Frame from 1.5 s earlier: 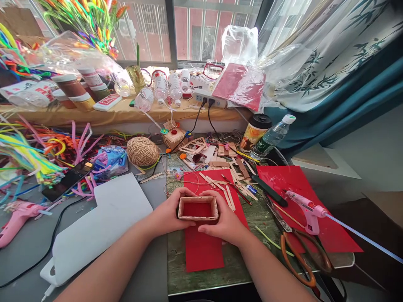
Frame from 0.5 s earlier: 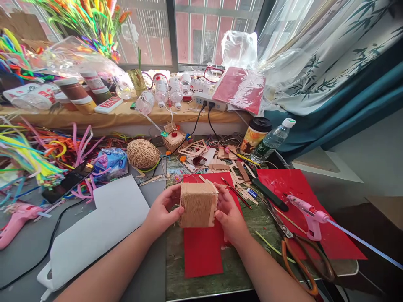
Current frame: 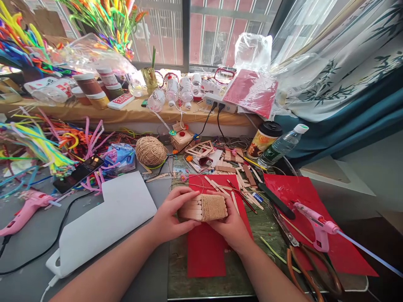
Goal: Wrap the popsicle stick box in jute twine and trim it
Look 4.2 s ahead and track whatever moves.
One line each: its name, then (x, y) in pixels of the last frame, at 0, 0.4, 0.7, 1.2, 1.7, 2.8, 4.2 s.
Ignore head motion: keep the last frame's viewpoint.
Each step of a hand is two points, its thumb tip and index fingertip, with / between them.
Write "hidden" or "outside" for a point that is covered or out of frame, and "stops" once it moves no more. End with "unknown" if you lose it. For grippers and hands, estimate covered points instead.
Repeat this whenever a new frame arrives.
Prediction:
twine-wrapped popsicle stick box: (203, 208) (204, 208) (204, 200) (207, 215) stops
left hand: (197, 221)/(198, 193) (196, 222)/(194, 194) (196, 220)/(198, 202) (204, 225)/(203, 196) (199, 207)/(203, 206) stops
right hand: (206, 220)/(213, 197) (208, 218)/(215, 194) (215, 218)/(221, 187) (219, 213)/(213, 203) (216, 212)/(212, 205) (212, 206)/(212, 209) (216, 206)/(220, 213)

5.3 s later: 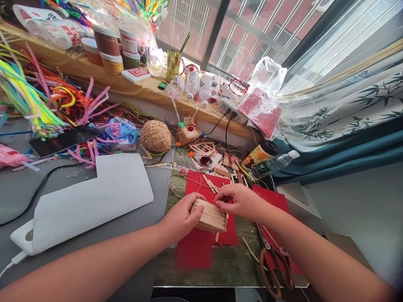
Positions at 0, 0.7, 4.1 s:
left hand: (203, 206)/(206, 203) (204, 207)/(206, 204) (288, 263)/(265, 253)

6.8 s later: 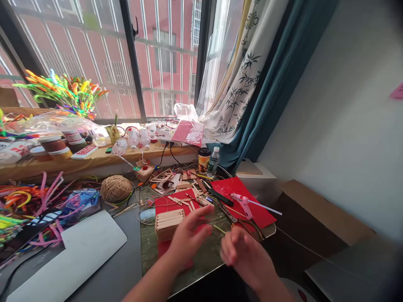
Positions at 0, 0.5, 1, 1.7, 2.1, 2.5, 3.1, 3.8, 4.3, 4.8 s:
twine-wrapped popsicle stick box: (169, 225) (175, 216) (175, 218) (178, 224) (176, 219) (173, 227) (174, 227) (178, 216) (169, 206) (171, 206)
left hand: (207, 221)/(206, 212) (177, 222)/(176, 196) (170, 228)/(169, 206) (176, 237)/(172, 214) (158, 213)/(169, 210) (154, 207)/(163, 214) (158, 206)/(162, 215) (170, 211)/(170, 207) (159, 204)/(164, 200) (167, 210)/(154, 198)
right hand: (242, 236)/(232, 248) (195, 216)/(196, 207) (181, 216)/(182, 196) (183, 212)/(180, 202) (183, 208)/(178, 207) (170, 228)/(172, 209) (169, 230)/(173, 209) (187, 204)/(184, 199) (179, 211)/(178, 197) (181, 207)/(181, 197)

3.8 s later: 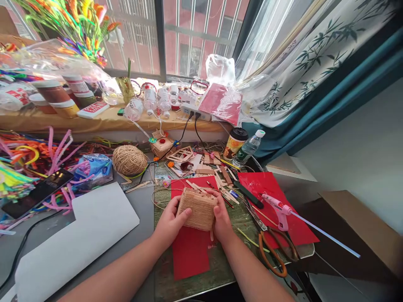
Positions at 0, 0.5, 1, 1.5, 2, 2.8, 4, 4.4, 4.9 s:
twine-wrapped popsicle stick box: (197, 210) (188, 195) (191, 195) (195, 201) (195, 201) (193, 208) (201, 204) (197, 205) (191, 202)
left hand: (191, 208)/(190, 199) (178, 197)/(181, 187) (188, 206)/(170, 183) (188, 210)/(176, 187) (187, 207)/(179, 186) (176, 204)/(186, 204) (185, 207)/(189, 194) (184, 205)/(189, 195) (176, 198)/(182, 192)
right hand: (216, 207)/(208, 193) (201, 210)/(204, 192) (206, 205)/(206, 191) (204, 212)/(205, 193) (208, 207)/(201, 199) (208, 208)/(198, 193) (211, 201)/(206, 198) (214, 204)/(203, 196) (205, 209)/(203, 190)

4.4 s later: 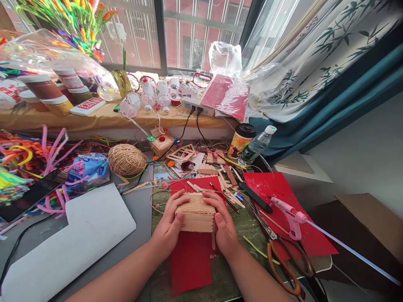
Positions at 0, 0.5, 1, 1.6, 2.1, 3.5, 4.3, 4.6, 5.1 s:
twine-wrapped popsicle stick box: (196, 212) (190, 209) (196, 215) (193, 217) (194, 222) (188, 218) (180, 220) (177, 222) (176, 224)
orange-handled scissors: (281, 250) (281, 250) (281, 250) (281, 250) (281, 250) (278, 247) (241, 257) (214, 253) (212, 249)
left hand: (182, 212)/(189, 200) (173, 204)/(181, 196) (187, 223)/(184, 199) (188, 217)/(188, 206) (178, 204)/(191, 209) (184, 216)/(181, 199) (164, 202)/(168, 200) stops
right hand: (216, 212)/(203, 202) (206, 218)/(203, 196) unknown

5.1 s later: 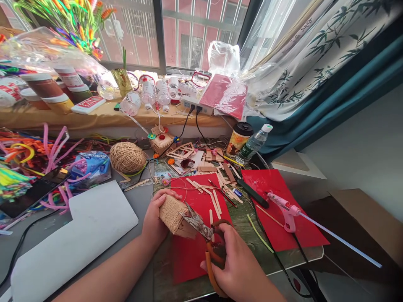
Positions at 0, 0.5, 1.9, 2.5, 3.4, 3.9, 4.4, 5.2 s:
twine-wrapped popsicle stick box: (178, 217) (179, 218) (180, 217) (180, 215) (176, 208) stops
orange-handled scissors: (212, 240) (211, 241) (211, 235) (232, 231) (222, 246) (228, 247) (240, 252) (242, 238)
left hand: (167, 196)/(172, 197) (167, 196)/(173, 197) (168, 194)/(173, 195) (166, 193)/(171, 193) (164, 192)/(168, 190) (167, 193)/(169, 189) (169, 194)/(172, 190) (171, 196)/(173, 189)
right hand: (209, 262)/(213, 233) (208, 259)/(213, 238) (208, 244)/(218, 240) (223, 237)/(229, 234) (223, 240)/(213, 253) (222, 285)/(206, 250) (235, 284)/(222, 272) (228, 247)/(226, 241)

